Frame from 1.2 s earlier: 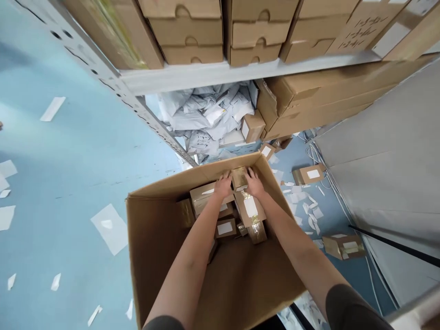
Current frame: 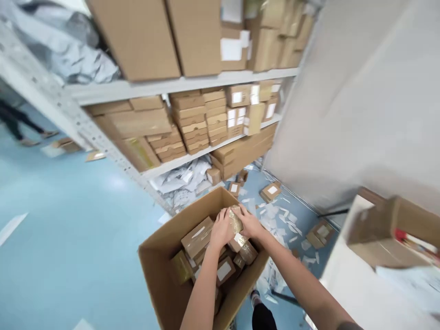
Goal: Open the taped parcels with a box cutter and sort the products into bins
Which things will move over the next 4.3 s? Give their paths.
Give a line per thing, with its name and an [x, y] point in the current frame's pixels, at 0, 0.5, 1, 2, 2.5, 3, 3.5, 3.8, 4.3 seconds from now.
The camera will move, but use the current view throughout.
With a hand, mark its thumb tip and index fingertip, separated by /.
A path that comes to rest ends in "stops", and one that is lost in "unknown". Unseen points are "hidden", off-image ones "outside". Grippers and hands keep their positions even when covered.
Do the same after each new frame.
small taped cardboard parcel: [235, 221] [351, 280] outside outside outside outside outside outside outside
left hand: [233, 231]/[231, 207] [336, 289]/[350, 255] outside outside outside outside outside outside outside
right hand: [241, 231]/[232, 207] [346, 295]/[347, 255] outside outside outside outside outside outside outside

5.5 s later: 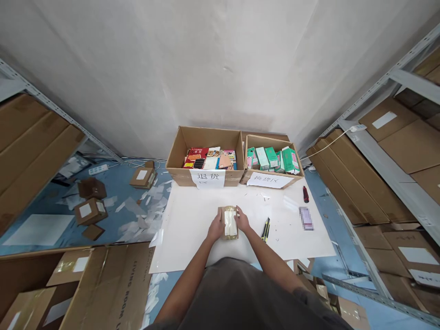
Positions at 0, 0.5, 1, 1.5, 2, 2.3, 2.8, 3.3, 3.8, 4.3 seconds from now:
small taped cardboard parcel: [230, 222] [228, 220] [233, 218] [231, 219] [230, 219] [231, 219] [233, 221] [232, 217] [220, 225] [218, 227]
yellow and black box cutter: [265, 230] [267, 226] [265, 228] [235, 215] [233, 217] [237, 227] [247, 246] [247, 220] [236, 214] [241, 237]
left hand: [225, 223]/[221, 209] [222, 236]/[225, 210] [231, 235]/[227, 209] [229, 234]/[227, 209] [229, 235]/[228, 211] [229, 235]/[228, 211] [230, 235]/[229, 210] [233, 232]/[237, 224] [225, 237]/[227, 227] [223, 239]/[225, 224]
right hand: [235, 216]/[235, 206] [258, 229]/[259, 221] [266, 228]/[268, 224] [236, 220]/[233, 209] [233, 226]/[232, 211] [232, 235]/[233, 224] [246, 248]/[241, 239] [240, 223]/[249, 213] [229, 224]/[236, 206] [239, 235]/[238, 234]

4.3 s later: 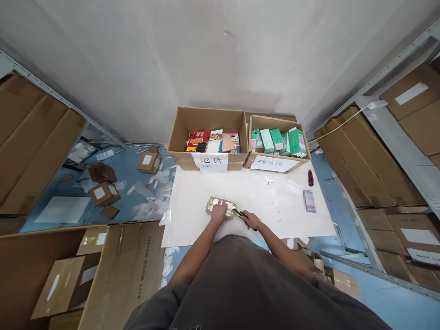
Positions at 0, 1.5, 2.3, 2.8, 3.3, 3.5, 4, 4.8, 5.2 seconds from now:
yellow and black box cutter: [243, 217] [244, 222] [250, 216] [249, 215] [240, 214] [237, 194] [241, 215] [235, 217] [236, 222]
left hand: [226, 219]/[228, 206] [225, 208]/[225, 198] [225, 207]/[224, 200] [225, 207]/[224, 200] [224, 206]/[218, 199] [222, 216]/[218, 206] [222, 219]/[227, 212] [220, 219]/[222, 211] [219, 220]/[221, 210]
right hand: [242, 216]/[240, 215] [241, 220]/[241, 217] [249, 218]/[252, 214] [249, 215]/[251, 213] [232, 209]/[238, 210] [230, 195]/[236, 194] [231, 212]/[238, 211] [230, 216]/[235, 221] [230, 219]/[235, 227]

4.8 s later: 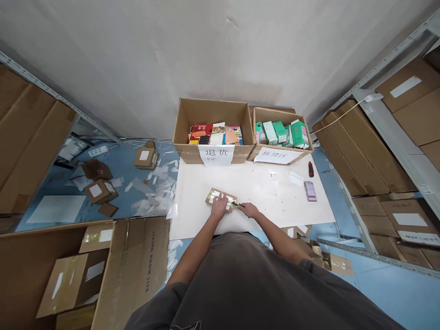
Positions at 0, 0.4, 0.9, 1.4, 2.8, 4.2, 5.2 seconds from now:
small taped cardboard parcel: [221, 201] [221, 200] [224, 202] [224, 202] [227, 206] [233, 202] [221, 198]
yellow and black box cutter: [241, 207] [243, 212] [249, 214] [241, 213] [246, 215] [245, 209] [237, 207]
left hand: [226, 210]/[228, 202] [225, 211]/[227, 202] [226, 205]/[226, 191] [228, 204]/[224, 192] [229, 205]/[229, 197] [232, 202]/[227, 195] [219, 201]/[218, 199]
right hand: [237, 207]/[242, 211] [237, 210]/[242, 217] [246, 208]/[249, 217] [241, 211]/[239, 215] [243, 215]/[243, 211] [237, 205]/[242, 206] [233, 204]/[231, 200]

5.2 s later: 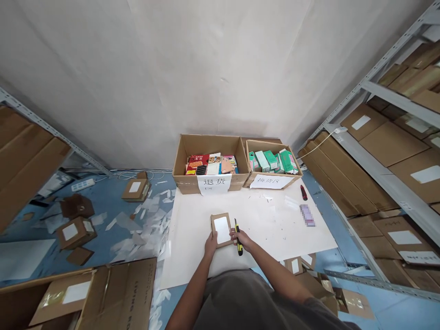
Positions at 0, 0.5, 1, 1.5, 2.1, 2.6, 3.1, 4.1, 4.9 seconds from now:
yellow and black box cutter: [239, 238] [232, 236] [238, 233] [229, 219] [228, 223] [239, 243] [247, 234] [251, 230] [250, 231]
left hand: [219, 233]/[217, 230] [220, 231]/[220, 229] [226, 239]/[222, 217] [226, 239]/[222, 217] [225, 239]/[221, 216] [225, 238]/[220, 216] [233, 238]/[226, 224] [232, 242]/[233, 230] [232, 243]/[234, 231]
right hand: [234, 235]/[232, 230] [229, 235]/[227, 225] [232, 230]/[232, 222] [224, 220]/[225, 215] [221, 228]/[225, 222] [234, 248]/[234, 244] [237, 231]/[247, 223] [246, 225]/[245, 227] [246, 234]/[248, 235]

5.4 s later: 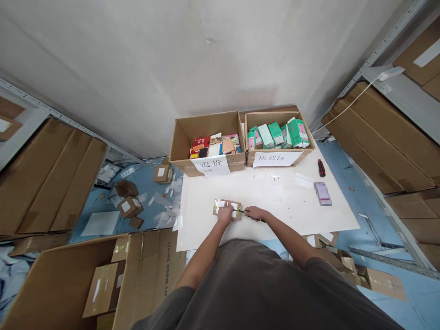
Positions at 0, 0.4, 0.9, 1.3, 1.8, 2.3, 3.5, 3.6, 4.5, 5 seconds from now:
yellow and black box cutter: [248, 213] [246, 209] [257, 215] [250, 216] [250, 213] [250, 215] [252, 216] [250, 214] [257, 224] [250, 218]
left hand: [232, 221]/[234, 211] [232, 221]/[233, 211] [232, 213]/[231, 200] [233, 209]/[231, 198] [234, 208]/[231, 200] [233, 206]/[228, 200] [233, 222]/[235, 212] [234, 222]/[235, 210] [234, 221]/[234, 209] [234, 211]/[230, 199]
right hand: [245, 214]/[248, 216] [243, 215]/[245, 215] [250, 214]/[254, 217] [247, 215]/[246, 215] [248, 214]/[248, 208] [244, 210]/[249, 206] [244, 213]/[246, 213] [245, 216]/[247, 217] [248, 222]/[254, 225] [248, 216]/[248, 221]

